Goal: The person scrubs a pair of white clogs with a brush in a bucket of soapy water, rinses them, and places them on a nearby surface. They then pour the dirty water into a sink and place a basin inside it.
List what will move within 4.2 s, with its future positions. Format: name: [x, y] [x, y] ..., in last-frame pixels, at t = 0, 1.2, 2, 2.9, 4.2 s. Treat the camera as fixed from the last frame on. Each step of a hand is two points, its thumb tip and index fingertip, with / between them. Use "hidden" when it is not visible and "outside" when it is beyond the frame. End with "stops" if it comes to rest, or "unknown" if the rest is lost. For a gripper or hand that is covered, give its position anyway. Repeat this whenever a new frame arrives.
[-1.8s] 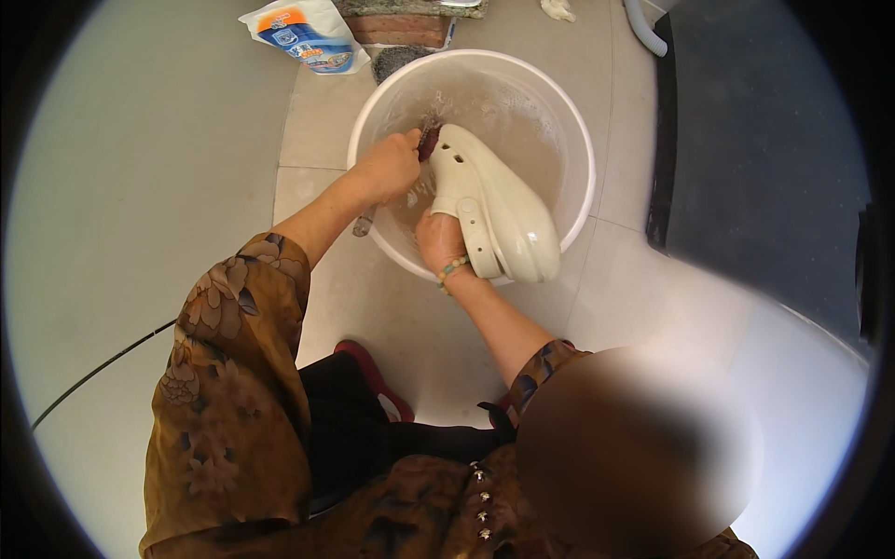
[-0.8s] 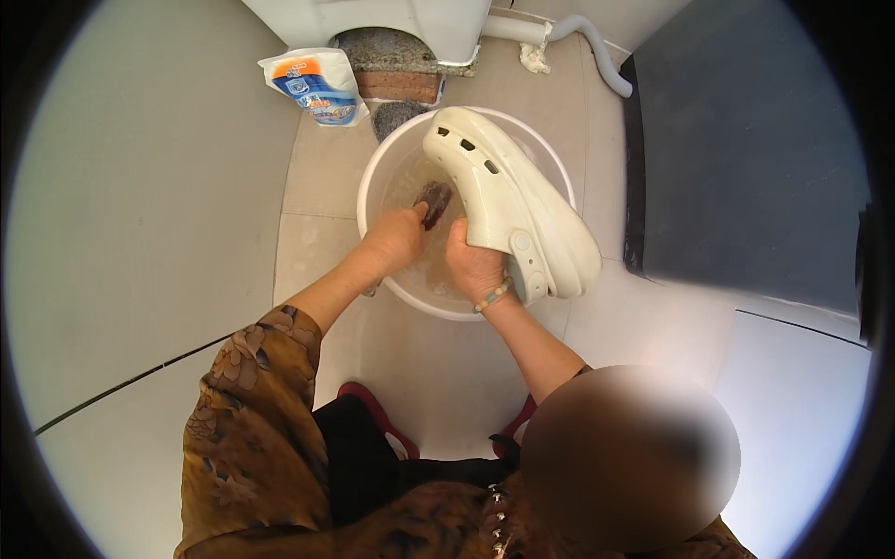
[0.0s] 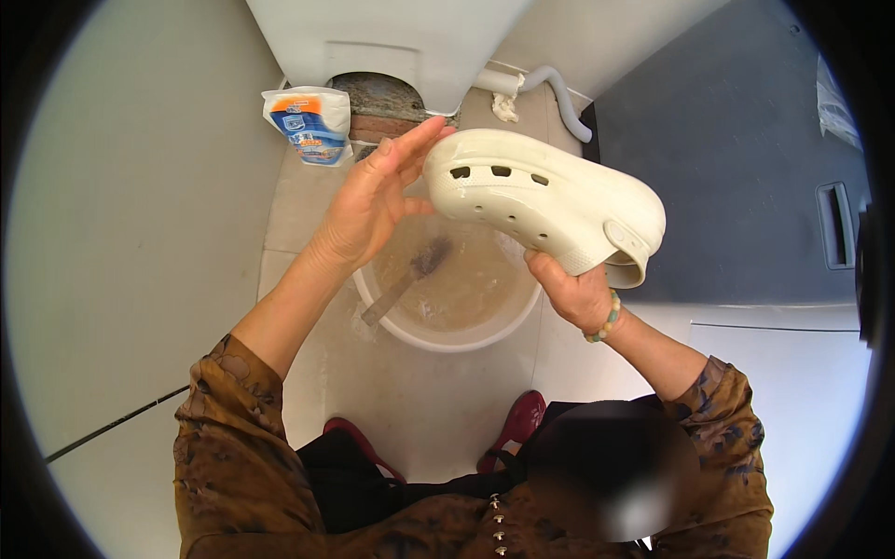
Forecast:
white clog: [545, 200] [574, 258] [581, 258] [572, 266] [565, 271]
left hand: [405, 141]/[441, 125] [481, 282]/[497, 212] [492, 247]/[509, 217] [499, 255]/[496, 244] [482, 264]/[482, 255]
right hand: [533, 258]/[522, 228] [572, 315]/[551, 291] [568, 318]/[549, 292] [563, 331]/[539, 309] [559, 335]/[533, 314]

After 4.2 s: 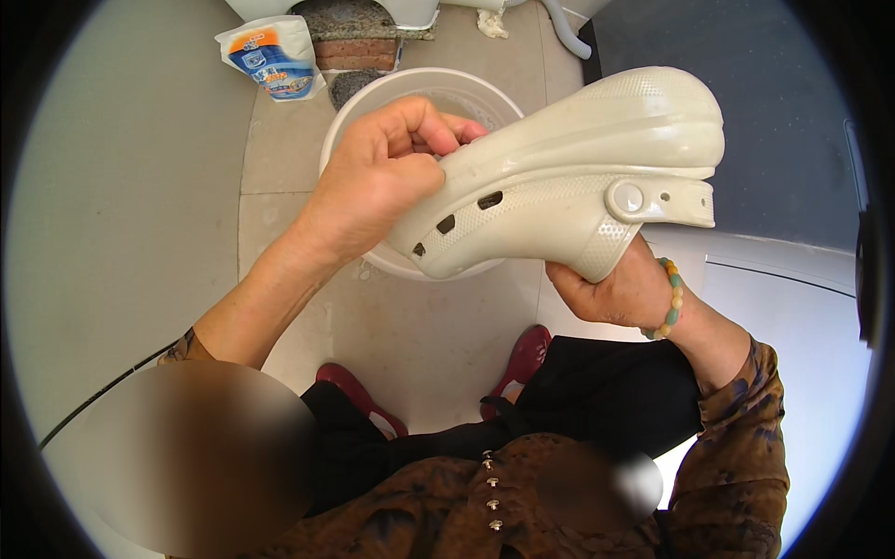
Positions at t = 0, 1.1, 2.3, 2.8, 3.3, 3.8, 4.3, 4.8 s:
white clog: [559, 179] [501, 233] [507, 186] [504, 187] [494, 192] [501, 181] [514, 159] [533, 166]
scrub brush with red bristles: hidden hidden [480, 182] [456, 177] [410, 180] [420, 157] [376, 146] [426, 161]
left hand: [448, 171]/[448, 160] [562, 121]/[556, 66] [473, 213]/[468, 180] [450, 212]/[444, 182] [419, 201]/[408, 178] [419, 166]/[415, 151] [360, 173]/[370, 142] [405, 202]/[430, 157]
right hand: [556, 264]/[521, 234] [522, 326]/[489, 319] [436, 234]/[425, 212] [456, 218]/[444, 202] [456, 247]/[449, 236] [436, 209]/[440, 191] [501, 185]/[491, 153] [539, 175]/[520, 156]

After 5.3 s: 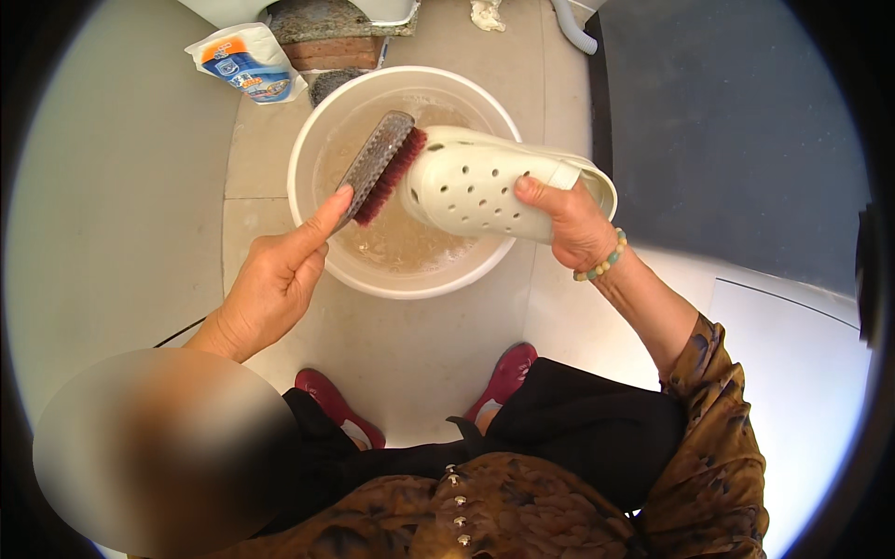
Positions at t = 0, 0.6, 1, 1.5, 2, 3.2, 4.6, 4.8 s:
white clog: [506, 184] [516, 169] [524, 174] [516, 192] [516, 195] [508, 195] [511, 197] [522, 195]
scrub brush with red bristles: [355, 196] [389, 115] [404, 114] [427, 134] [430, 141] [412, 154] [401, 167] [413, 157]
left hand: [319, 240]/[354, 185] [377, 143]/[387, 105] [434, 157]/[432, 117] [448, 169]/[472, 139] [454, 184]/[470, 136] [418, 188]/[437, 179] [423, 181]/[434, 189] [436, 188]/[452, 163]
right hand: [512, 186]/[494, 164] [543, 160]/[520, 149] [563, 172]/[536, 158] [557, 187]/[532, 165] [560, 187]/[535, 164] [544, 205]/[524, 170] [546, 199]/[524, 169] [558, 189]/[533, 168]

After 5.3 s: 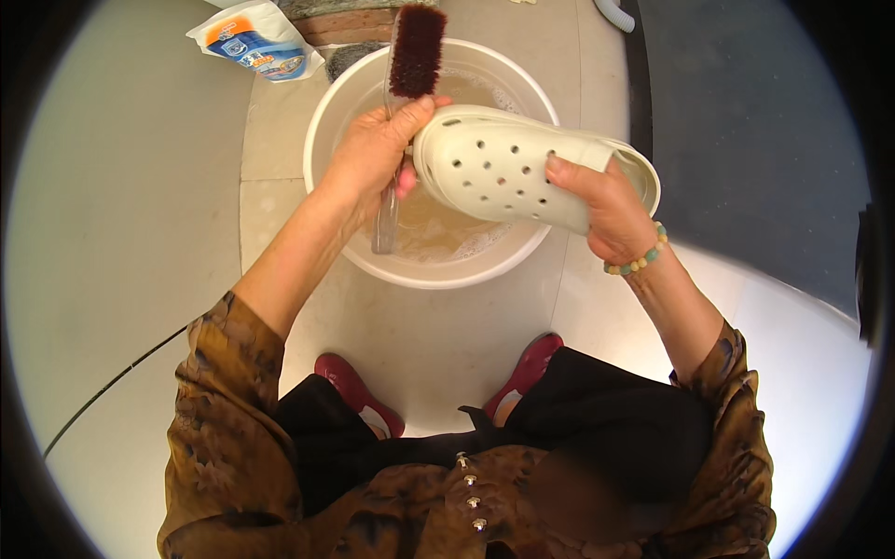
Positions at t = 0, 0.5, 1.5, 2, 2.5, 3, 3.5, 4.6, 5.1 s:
white clog: [529, 170] [488, 166] [482, 163] [475, 154] [471, 154] [521, 157] [485, 186] [458, 149] [462, 161]
scrub brush with red bristles: [403, 112] [403, 171] [429, 139] [423, 182] [429, 160] [440, 120] [451, 201] [399, 164] [413, 143]
left hand: [428, 107]/[441, 118] [400, 185]/[404, 151] [423, 166]/[428, 126] [427, 203]/[425, 167] [434, 172]/[435, 142] [428, 133]/[438, 104] [422, 222]/[453, 185] [445, 180]/[402, 113] [444, 158]/[417, 128]
right hand: [550, 160]/[527, 143] [498, 97]/[452, 114] [490, 96]/[442, 103] [486, 95]/[460, 100] [485, 84]/[453, 102] [463, 103]/[436, 114] [413, 208]/[410, 201] [505, 197]/[488, 193] [458, 132]/[468, 119]

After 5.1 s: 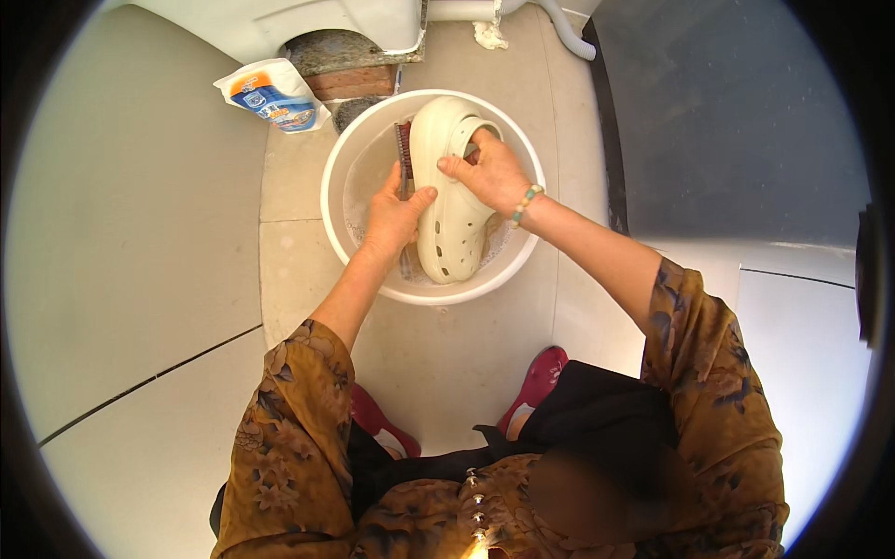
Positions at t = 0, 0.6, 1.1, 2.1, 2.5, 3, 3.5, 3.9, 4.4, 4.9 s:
white clog: [450, 193] [439, 200] [445, 204] [430, 199] [437, 197] [451, 199] [451, 199] [455, 193] [448, 195] [448, 198]
scrub brush with red bristles: [406, 182] [397, 186] [400, 179] [383, 205] [392, 221] [429, 244] [424, 242] [429, 247] [431, 257] [426, 254]
left hand: [434, 192]/[408, 168] [427, 195]/[408, 181] [435, 194]/[389, 178] [408, 199]/[402, 198] [412, 212]/[393, 189] [443, 172]/[398, 177] [455, 179]/[400, 174] [461, 192]/[404, 169] [455, 193]/[396, 175] [444, 199]/[396, 180]
right hand: [442, 166]/[451, 154] [449, 140]/[442, 144] [458, 157]/[460, 154] [458, 131]/[451, 138] [441, 130]/[437, 125] [448, 131]/[459, 133] [462, 142]/[464, 132] [467, 133]/[484, 119] [456, 170]/[484, 170] [431, 162]/[443, 159]

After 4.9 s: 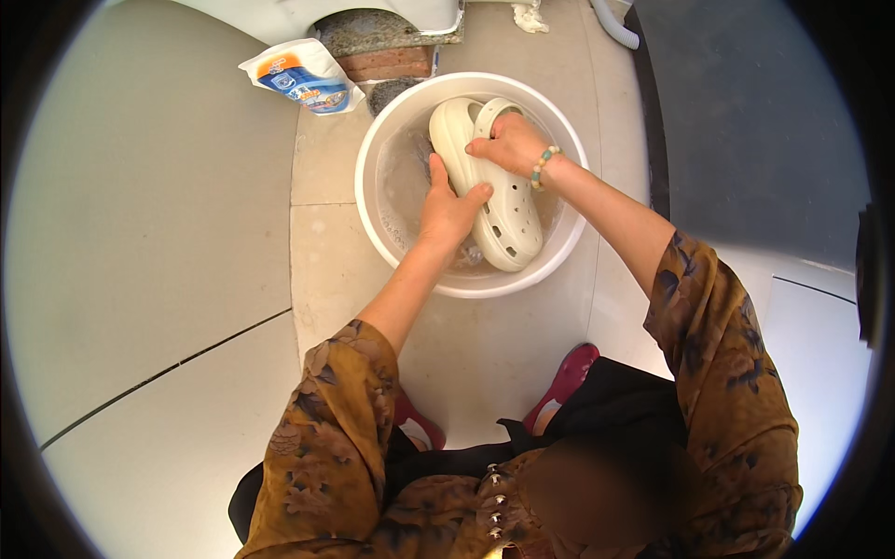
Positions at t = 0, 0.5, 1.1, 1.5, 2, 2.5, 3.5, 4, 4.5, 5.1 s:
white clog: [487, 184] [484, 186] [491, 179] [497, 166] [526, 168] [505, 208] [498, 217] [522, 252] [517, 261] [476, 179]
scrub brush with red bristles: [463, 242] [421, 208] [439, 167] [440, 94] [438, 145] [457, 198] [474, 178] [439, 215] [464, 228] [442, 166]
left hand: [483, 186]/[433, 164] [427, 232]/[422, 193] [431, 193]/[443, 157] [422, 125]/[437, 86] [422, 189]/[435, 136] [414, 252]/[451, 194] [438, 210]/[472, 166] [418, 239]/[439, 210] [432, 247]/[457, 212] [413, 216]/[447, 152]
right hand: [470, 147]/[482, 144] [474, 147]/[476, 140] [489, 143]/[486, 142] [509, 165]/[499, 154] [544, 165]/[532, 154] [502, 187]/[501, 182] [508, 236]/[503, 217] [550, 319]/[542, 291] [541, 306]/[536, 281] [461, 151]/[458, 143]

